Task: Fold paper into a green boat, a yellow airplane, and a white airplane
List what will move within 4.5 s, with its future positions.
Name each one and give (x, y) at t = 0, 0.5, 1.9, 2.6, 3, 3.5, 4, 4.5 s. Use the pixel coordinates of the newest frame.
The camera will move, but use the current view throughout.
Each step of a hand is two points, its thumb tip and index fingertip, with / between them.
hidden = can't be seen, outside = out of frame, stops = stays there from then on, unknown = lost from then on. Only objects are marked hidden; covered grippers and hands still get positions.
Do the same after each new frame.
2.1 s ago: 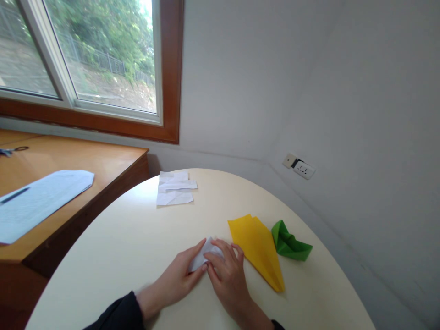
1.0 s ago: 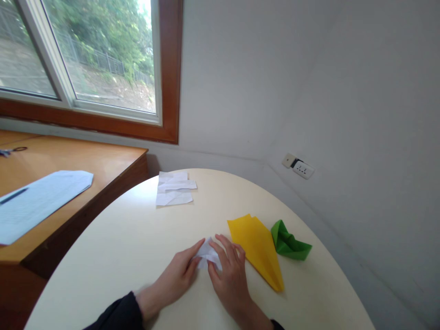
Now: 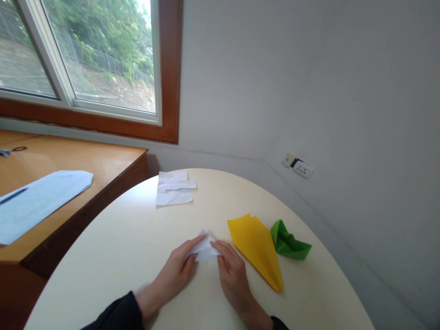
white folded paper: (205, 247) (201, 251) (203, 256) (201, 260) (202, 258) (210, 249) stops
left hand: (195, 254)/(206, 237) (192, 261)/(207, 244) (199, 261)/(201, 241) (203, 261)/(197, 250) (204, 264)/(201, 242) (194, 246)/(193, 240) (200, 245)/(196, 250) (206, 253)/(197, 249)
right hand: (223, 254)/(210, 243) (221, 258)/(206, 252) (212, 258)/(210, 262) (206, 261)/(208, 245) (206, 258)/(204, 267) (218, 249)/(215, 260) (220, 249)/(218, 258) (219, 253)/(214, 257)

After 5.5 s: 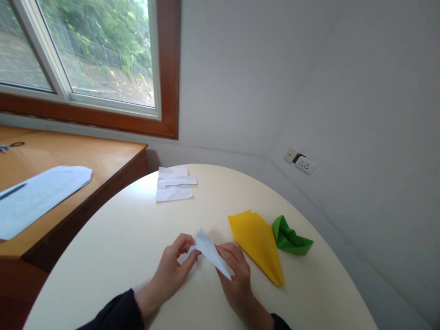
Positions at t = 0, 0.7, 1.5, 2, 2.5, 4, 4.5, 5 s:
white folded paper: (208, 249) (207, 248) (210, 252) (208, 248) (208, 246) (204, 244) (202, 245) (201, 241)
right hand: (217, 257)/(211, 247) (215, 264)/(207, 251) (216, 259)/(205, 252) (214, 259)/(201, 249) (213, 261)/(199, 249) (216, 254)/(206, 245) stops

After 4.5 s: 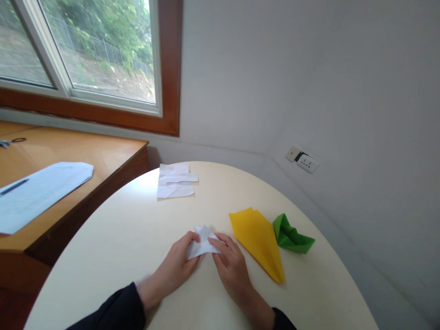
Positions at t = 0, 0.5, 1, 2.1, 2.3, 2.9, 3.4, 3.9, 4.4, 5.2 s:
white folded paper: (203, 242) (203, 238) (205, 236) (207, 232) (207, 232) (207, 233) (208, 230) (209, 230) (210, 228) (213, 238)
left hand: (197, 253)/(199, 245) (193, 249)/(197, 241) (196, 248)/(198, 242) (197, 246)/(204, 241) (195, 247)/(204, 241) (197, 248)/(205, 233) (196, 245)/(202, 236) (198, 245)/(199, 244) (196, 244)/(200, 249) (192, 245)/(197, 246)
right hand: (218, 250)/(208, 239) (217, 248)/(209, 239) (216, 247)/(211, 240) (219, 247)/(214, 243) (220, 248)/(214, 242) (223, 243)/(219, 236) (226, 238)/(222, 233) (223, 241)/(220, 235) (223, 243)/(222, 233) (219, 251)/(232, 228)

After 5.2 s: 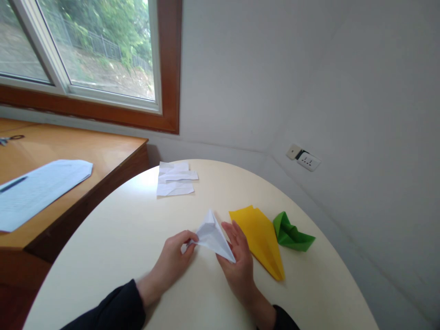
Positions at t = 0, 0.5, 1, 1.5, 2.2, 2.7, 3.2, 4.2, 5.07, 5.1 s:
left hand: (192, 243)/(197, 244) (192, 242)/(189, 245) (192, 243)/(189, 243) (194, 244)/(198, 240) (195, 248)/(199, 227) (190, 227)/(194, 217) (198, 233)/(198, 223) (198, 239)/(199, 233) (200, 242)/(201, 232) (200, 243)/(202, 233)
right hand: (218, 248)/(231, 225) (213, 252)/(224, 225) (217, 251)/(216, 234) (220, 250)/(217, 235) (223, 248)/(214, 241) (221, 243)/(217, 238) (217, 241)/(216, 240) (219, 238)/(220, 243) (212, 242)/(216, 228) (212, 242)/(215, 228)

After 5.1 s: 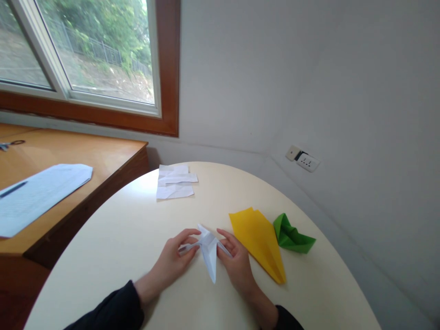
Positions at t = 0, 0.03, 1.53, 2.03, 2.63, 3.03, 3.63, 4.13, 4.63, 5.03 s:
white folded paper: (208, 246) (208, 246) (208, 241) (209, 236) (210, 237) (209, 238) (207, 239) stops
left hand: (200, 246)/(201, 236) (200, 246)/(201, 236) (198, 246)/(204, 242) (196, 242)/(201, 231) (204, 251)/(200, 228) (203, 246)/(199, 232) (199, 239)/(199, 233) (198, 236)/(199, 236) (196, 236)/(199, 241) (192, 242)/(198, 241)
right hand: (212, 246)/(215, 231) (212, 246)/(215, 231) (215, 245)/(219, 247) (220, 244)/(216, 241) (220, 246)/(216, 245) (218, 247)/(213, 245) (213, 250)/(209, 248) (213, 251)/(211, 247) stops

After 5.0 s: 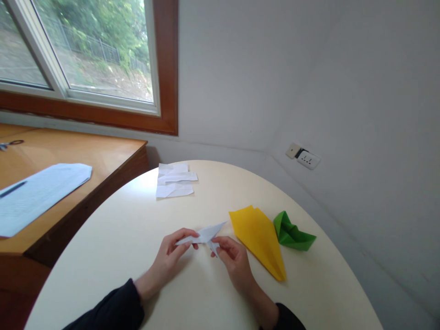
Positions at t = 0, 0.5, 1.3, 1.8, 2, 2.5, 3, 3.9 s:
left hand: (192, 240)/(198, 239) (199, 244)/(199, 236) (199, 243)/(199, 231) (201, 246)/(198, 224) (201, 245)/(198, 224) (199, 237)/(196, 224) (199, 237)/(196, 226) (203, 242)/(198, 228)
right hand: (214, 248)/(212, 242) (213, 244)/(211, 239) (211, 247)/(207, 245) (208, 251)/(204, 249) (208, 252)/(203, 249) (209, 253)/(199, 250) (213, 250)/(204, 246) (212, 250)/(205, 233)

